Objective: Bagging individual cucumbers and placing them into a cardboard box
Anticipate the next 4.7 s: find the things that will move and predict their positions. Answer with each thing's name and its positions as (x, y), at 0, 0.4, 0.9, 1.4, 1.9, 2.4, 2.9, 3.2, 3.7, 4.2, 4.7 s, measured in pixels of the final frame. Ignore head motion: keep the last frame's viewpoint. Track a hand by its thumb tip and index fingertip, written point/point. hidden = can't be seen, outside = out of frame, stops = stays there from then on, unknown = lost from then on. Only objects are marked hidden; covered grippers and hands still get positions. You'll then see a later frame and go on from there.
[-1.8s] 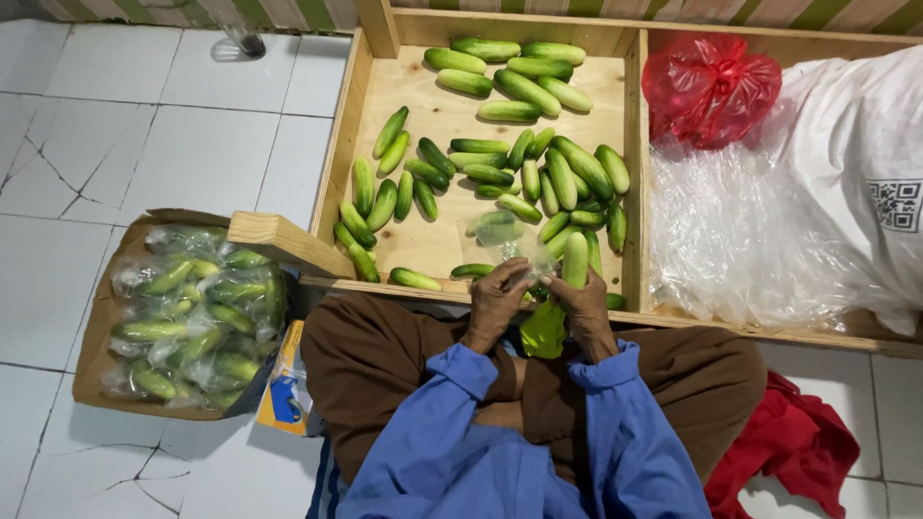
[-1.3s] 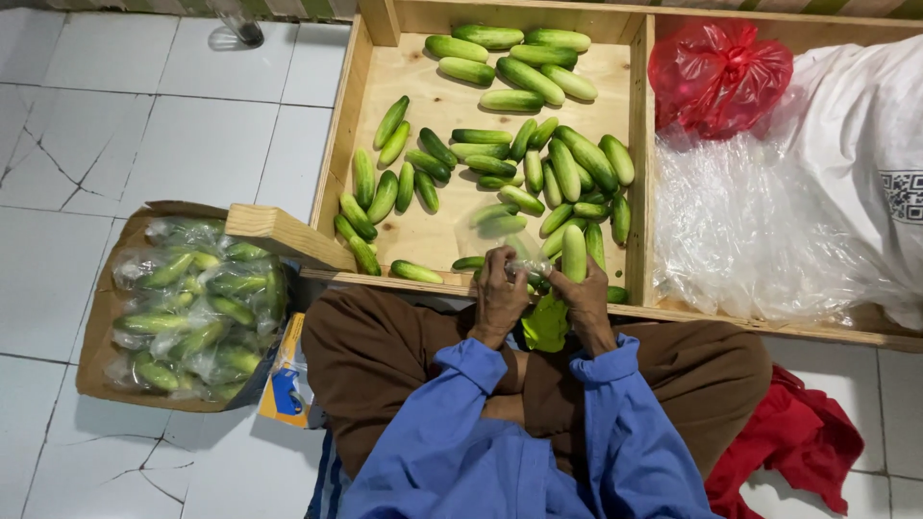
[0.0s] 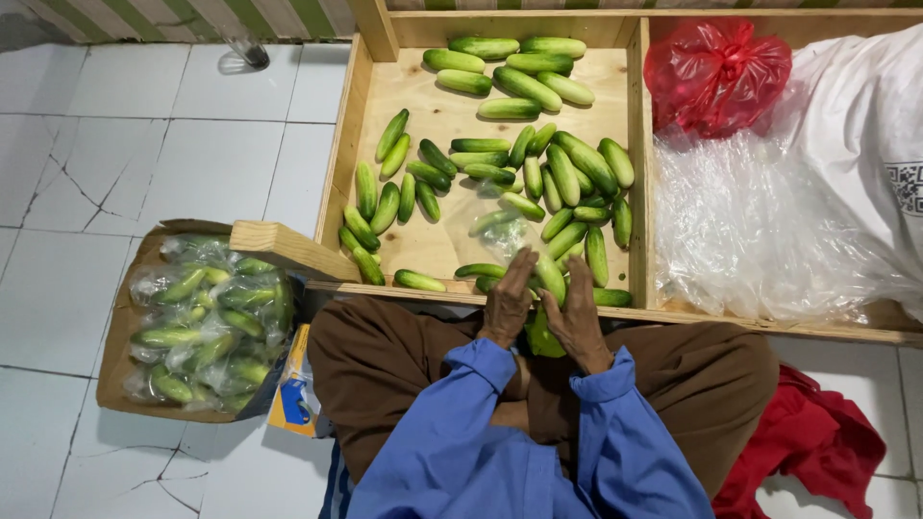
pale green cucumber: (549, 277) (551, 279) (534, 275) (517, 269) (512, 276) (536, 277) (541, 281) (539, 283) (544, 284) (542, 281) (538, 302)
small clear plastic bag: (498, 231) (514, 230) (518, 234) (512, 262) (509, 278) (538, 275) (539, 277) (539, 279) (544, 281) (542, 277) (540, 298)
left hand: (523, 274)/(538, 251) (534, 284)/(551, 266) (524, 291)/(533, 264) (507, 299)/(513, 280) (503, 312)/(492, 286) (525, 265)/(524, 261) (529, 270)/(521, 254) (517, 260)/(524, 267) (534, 264)/(530, 269) (543, 253)/(533, 253) (548, 271)/(539, 271)
right hand: (539, 292)/(563, 261) (543, 289)/(555, 267) (552, 283)/(561, 283) (554, 302)/(550, 288) (539, 313)/(537, 294) (572, 265)/(567, 255) (564, 260)/(558, 257) (569, 260)/(563, 257) (570, 264)/(571, 256) (560, 269)/(560, 255) (553, 283)/(560, 254)

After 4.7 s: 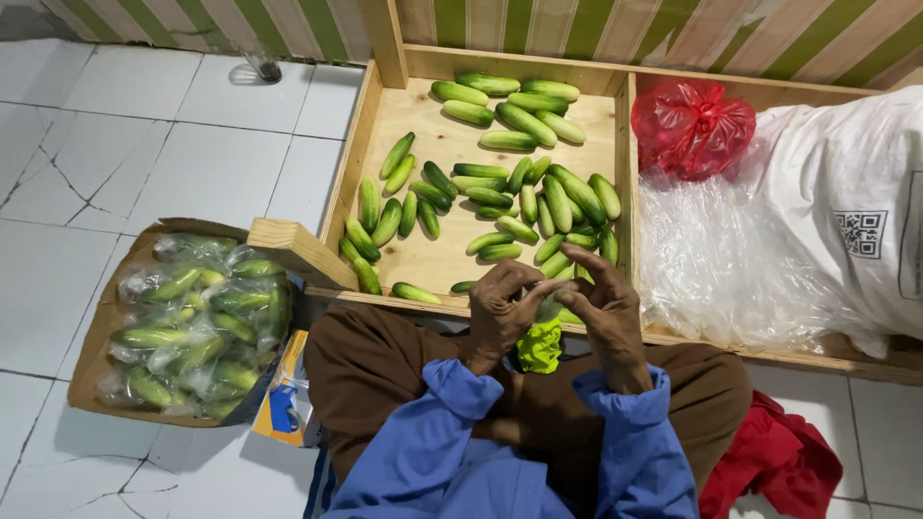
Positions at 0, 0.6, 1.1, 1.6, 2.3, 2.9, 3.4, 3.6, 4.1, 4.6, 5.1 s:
pale green cucumber: (547, 307) (544, 307) (545, 318) (539, 319) (530, 319) (524, 343) (517, 332) (517, 333) (530, 342) (533, 336) (513, 291)
small clear plastic bag: (548, 304) (544, 303) (547, 314) (542, 314) (535, 315) (528, 339) (520, 329) (520, 330) (534, 332) (536, 329) (514, 287)
left hand: (558, 278)/(550, 278) (546, 293)/(548, 287) (556, 291)/(555, 291) (556, 293)/(556, 293) (554, 294)/(550, 284) (557, 308)/(559, 285) (546, 296)/(545, 293) (548, 297)/(544, 293) (544, 296)/(545, 297) (548, 293)/(547, 296) (504, 258)/(516, 260)
right hand: (560, 291)/(568, 264) (560, 290)/(566, 282) (563, 295)/(565, 294) (560, 300)/(562, 295) (556, 309)/(564, 299) (557, 315)/(561, 303) (556, 310)/(559, 295) (563, 300)/(566, 286) (557, 303)/(561, 285) (553, 305)/(561, 282) (537, 265)/(543, 258)

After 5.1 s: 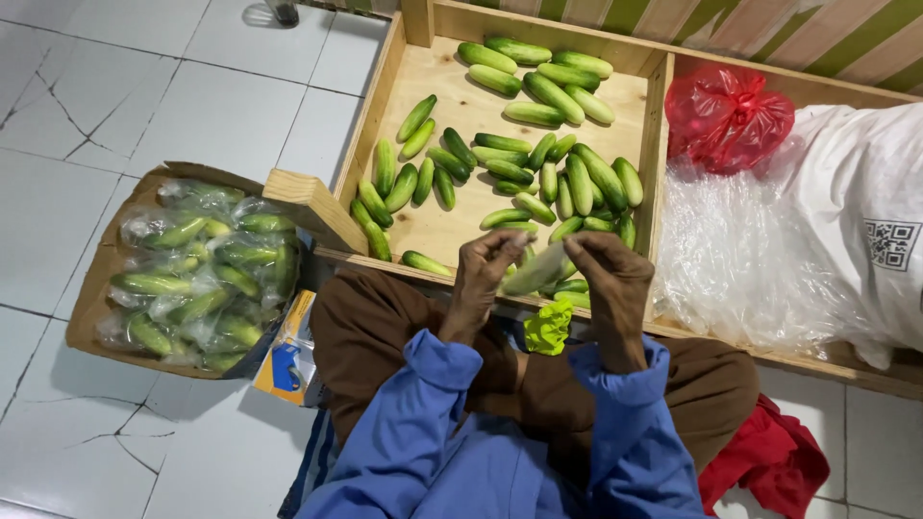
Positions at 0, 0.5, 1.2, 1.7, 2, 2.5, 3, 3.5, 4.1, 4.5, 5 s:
pale green cucumber: (534, 271) (526, 274) (523, 280) (496, 228) (529, 269) (508, 274) (510, 283) (499, 279) (508, 280) (508, 278) (509, 287)
small clear plastic bag: (535, 267) (531, 279) (527, 287) (503, 238) (529, 269) (506, 267) (507, 277) (498, 273) (507, 275) (507, 272) (506, 281)
left hand: (528, 236)/(538, 239) (533, 283)/(547, 287) (530, 294)/(528, 296) (523, 279)/(521, 281) (508, 278)/(516, 268) (496, 263)/(492, 257) (503, 278)/(499, 268) (499, 268)/(495, 261) (505, 278)/(504, 264) (501, 274)/(502, 263) (501, 272)/(495, 269)
right hand: (562, 246)/(570, 240) (548, 378)/(554, 366) (541, 325)/(546, 325) (523, 309)/(520, 299) (525, 285)/(519, 279) (517, 258)/(514, 255) (507, 262)/(512, 261) (495, 276)/(499, 263) (510, 266)/(505, 275) (505, 283)/(502, 276) (511, 273)/(513, 273)

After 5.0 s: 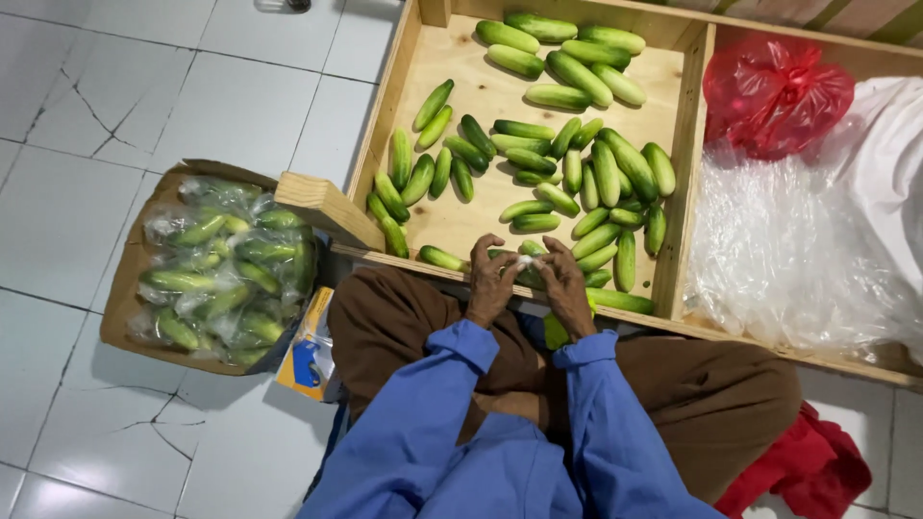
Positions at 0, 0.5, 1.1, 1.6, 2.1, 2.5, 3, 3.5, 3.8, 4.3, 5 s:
pale green cucumber: (529, 274) (528, 269) (529, 271) (530, 266) (524, 269) (525, 266) (525, 266) (528, 268) (526, 272) (516, 276) (319, 308)
small clear plastic bag: (526, 268) (527, 264) (527, 263) (527, 262) (522, 265) (521, 258) (523, 259) (526, 260) (525, 265) (511, 262) (321, 306)
left hand: (521, 258)/(516, 255) (523, 257)/(517, 261) (525, 255)/(520, 256) (518, 253)/(515, 259) (520, 259)/(516, 261) (520, 258)/(519, 242) (518, 256)/(515, 253) (526, 262)/(521, 247) (523, 258)/(522, 251) (510, 260)/(502, 241) (296, 304)/(297, 298)
right hand: (532, 260)/(534, 260) (535, 253)/(535, 263) (532, 254)/(529, 261) (524, 263)/(529, 248) (519, 266)/(523, 257) (524, 260)/(527, 254) (523, 262)/(526, 253) (525, 262)/(528, 256) (526, 263)/(529, 256) (517, 253)/(519, 248) (320, 311)/(310, 267)

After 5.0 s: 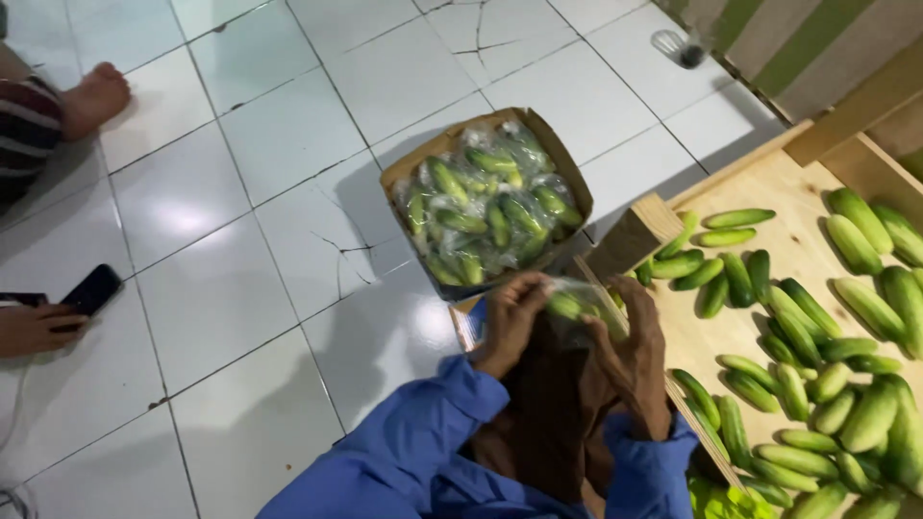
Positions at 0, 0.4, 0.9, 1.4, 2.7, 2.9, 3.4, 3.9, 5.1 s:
pale green cucumber: (574, 308) (476, 239) (443, 207) (435, 199) (428, 195) stops
small clear plastic bag: (577, 308) (474, 236) (443, 206) (435, 199) (428, 195) stops
pale green cucumber: (870, 418) (870, 418) (870, 418) (870, 418) (870, 418) (870, 418) (870, 418) (883, 410) (797, 462)
left hand: (550, 287)/(552, 282) (450, 210)/(448, 212) (424, 172)/(414, 174) (410, 164)/(406, 168) (528, 251)/(529, 243) (622, 321)/(627, 316) (773, 453)/(785, 447) (775, 456)/(786, 437) (762, 454)/(806, 443)
right hand: (587, 315)/(612, 280) (502, 261)/(518, 235) (469, 238)/(471, 216) (468, 238)/(464, 223) (583, 319)/(553, 301) (648, 365)/(623, 342) (807, 462)/(807, 455) (847, 424)/(898, 433) (795, 486)/(820, 461)

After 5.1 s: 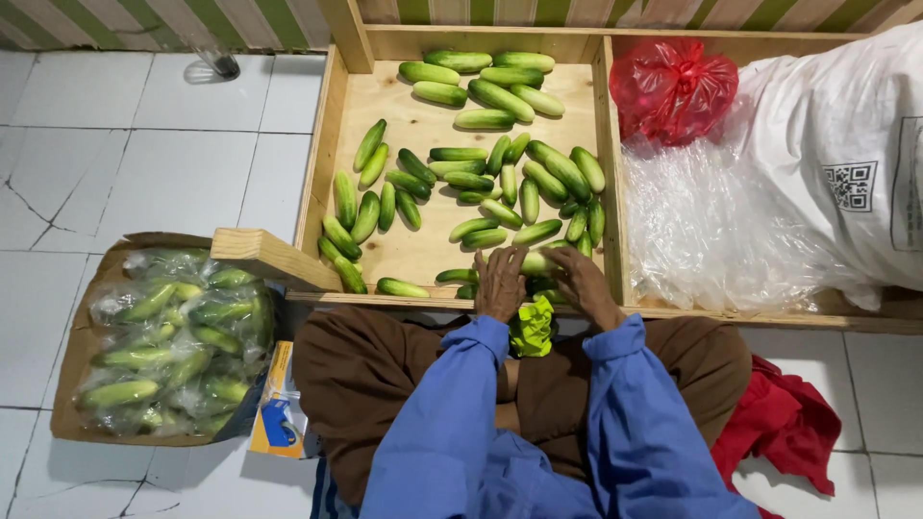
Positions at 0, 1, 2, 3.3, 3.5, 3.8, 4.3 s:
pale green cucumber: (537, 262) (459, 265) (490, 300) (503, 333) (504, 315) (518, 336) (513, 309)
neon yellow-green cloth: (532, 326) (511, 334) (474, 350) (510, 300) (495, 318) (531, 288) (524, 359)
left hand: (522, 279)/(527, 247) (451, 260)/(458, 255) (473, 295)/(479, 278) (486, 310)/(500, 293) (486, 309)/(493, 288) (520, 323)/(516, 293) (511, 313)/(498, 288)
right hand: (551, 275)/(542, 248) (522, 326)/(529, 307) (490, 375)/(481, 356) (530, 324)/(517, 306) (515, 344)/(497, 330) (536, 314)/(538, 287) (531, 299)/(514, 314)

